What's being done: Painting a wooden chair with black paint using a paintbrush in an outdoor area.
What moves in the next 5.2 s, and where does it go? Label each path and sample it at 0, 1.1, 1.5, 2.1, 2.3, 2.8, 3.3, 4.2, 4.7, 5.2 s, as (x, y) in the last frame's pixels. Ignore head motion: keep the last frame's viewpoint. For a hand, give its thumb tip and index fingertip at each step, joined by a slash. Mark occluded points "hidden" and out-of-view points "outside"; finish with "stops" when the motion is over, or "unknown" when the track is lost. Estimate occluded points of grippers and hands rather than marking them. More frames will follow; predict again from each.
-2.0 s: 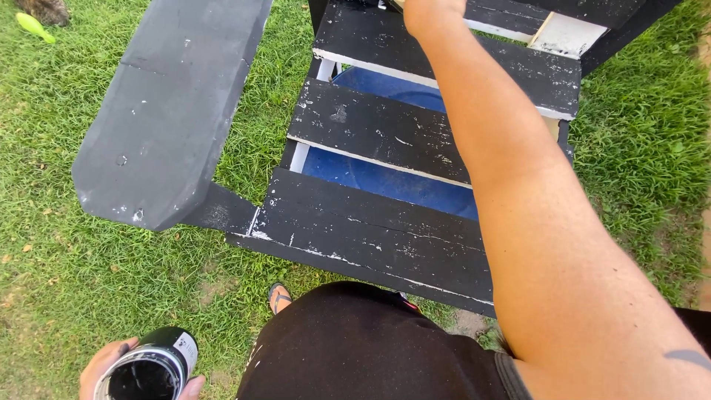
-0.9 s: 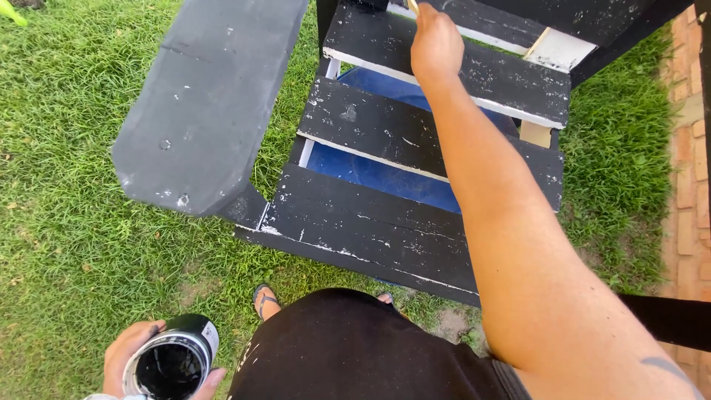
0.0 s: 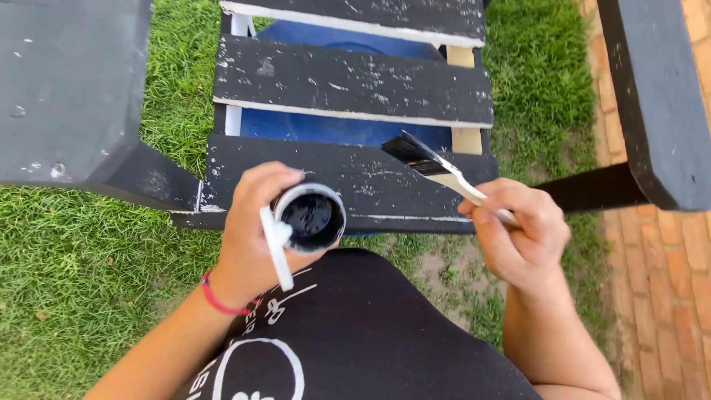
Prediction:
small black paint jar with white lid: (308, 217) (342, 186) (342, 187) (342, 187) (342, 187) (342, 187) (342, 187) (342, 187) (354, 195) (385, 206)
wooden-handled paintbrush: (448, 177) (464, 279) (403, 283) (303, 287) (290, 285) (276, 279) (280, 284) (487, 242) (519, 256) (454, 284)
left hand: (331, 241)/(298, 180) (360, 215)/(343, 176) (283, 265)/(279, 264) (185, 316)/(180, 314) (167, 319)/(163, 319) (143, 312)/(142, 324) outside (266, 273)/(269, 270) (364, 219)/(347, 173) (388, 214)/(373, 182)
right hand: (479, 207)/(487, 204) (505, 308)/(503, 310) (445, 293)/(444, 295) (340, 277)/(340, 286) (327, 276)/(326, 282) (311, 267)/(310, 273) (315, 278)/(309, 280) (505, 277)/(525, 264) (566, 312)/(588, 292) (484, 358)/(500, 334)

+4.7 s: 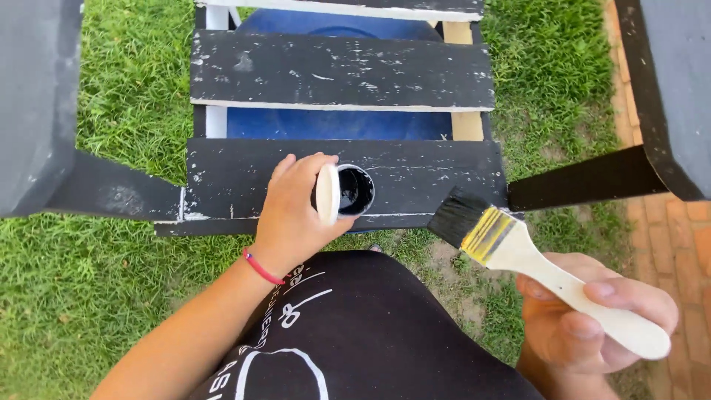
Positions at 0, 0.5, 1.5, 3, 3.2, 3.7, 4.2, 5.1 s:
small black paint jar with white lid: (345, 191) (372, 206) (365, 199) (328, 177) (327, 177) stops
wooden-handled paintbrush: (524, 256) (447, 292) (439, 268) outside outside outside outside outside
left hand: (358, 216)/(338, 168) (377, 213)/(357, 180) (368, 203)/(343, 173) (347, 202)/(318, 152) stops
right hand: (578, 320)/(604, 296) (482, 376)/(499, 350) (461, 331)/(477, 302) outside outside outside outside outside

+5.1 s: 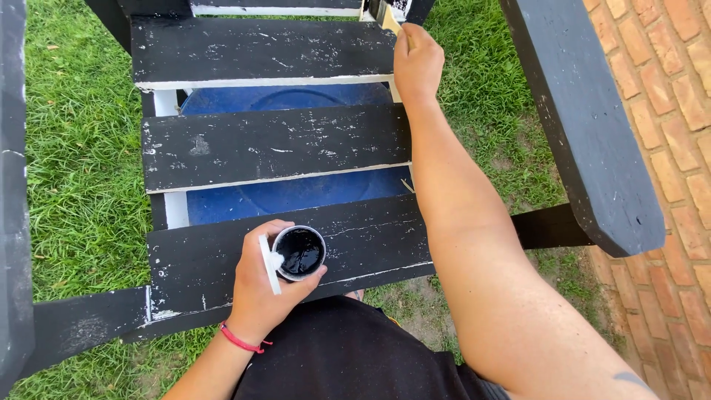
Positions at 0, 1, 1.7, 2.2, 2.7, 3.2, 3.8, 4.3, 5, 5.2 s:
wooden-handled paintbrush: (389, 20) (432, 29) (423, 16) (407, 8) (444, 24) (424, 22) (418, 14) (422, 16) (375, 8) (364, 13)
right hand: (405, 35)/(402, 29) (450, 37)/(443, 33) (435, 24)/(434, 39) (419, 15)/(424, 34) (454, 38)/(449, 54) (435, 29)/(438, 46) (427, 27)/(428, 44) (430, 28)/(427, 43) (385, 22)/(388, 39) (376, 25)/(379, 40)

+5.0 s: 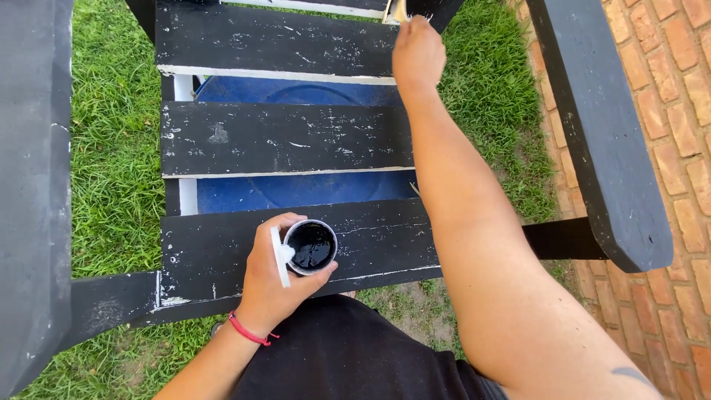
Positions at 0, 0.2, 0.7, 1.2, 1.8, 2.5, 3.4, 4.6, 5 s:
wooden-handled paintbrush: (400, 11) (388, 15) (387, 21) (447, 35) (432, 29) (418, 12) (434, 23) (440, 18) (448, 34)
right hand: (409, 26)/(409, 42) (400, 28)/(401, 42) (400, 33)/(402, 50) (459, 46)/(461, 33) (446, 37)/(441, 25) (447, 33)/(444, 27) (457, 38)/(449, 40) (457, 23)/(458, 41) (466, 41)/(456, 60)

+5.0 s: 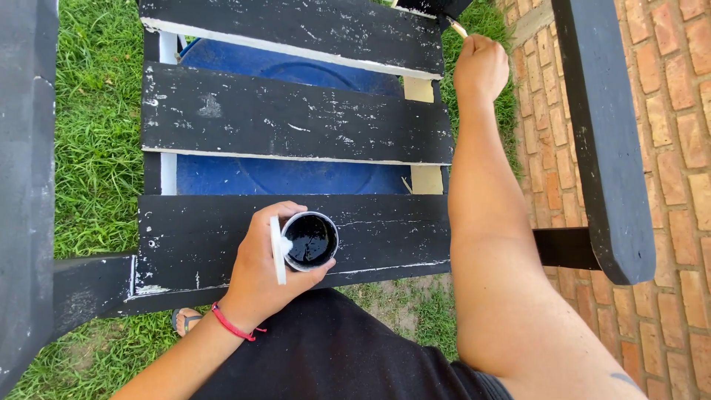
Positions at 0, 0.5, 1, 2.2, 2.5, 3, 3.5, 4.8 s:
wooden-handled paintbrush: (458, 28) (438, 16) (444, 18) outside (438, 20) (442, 16) stops
right hand: (474, 38)/(463, 56) (463, 29)/(463, 48) (468, 15)/(470, 27) outside/(426, 3) (448, 4)/(452, 18) (456, 4)/(457, 12) (466, 23)/(459, 39) (458, 31)/(453, 50)

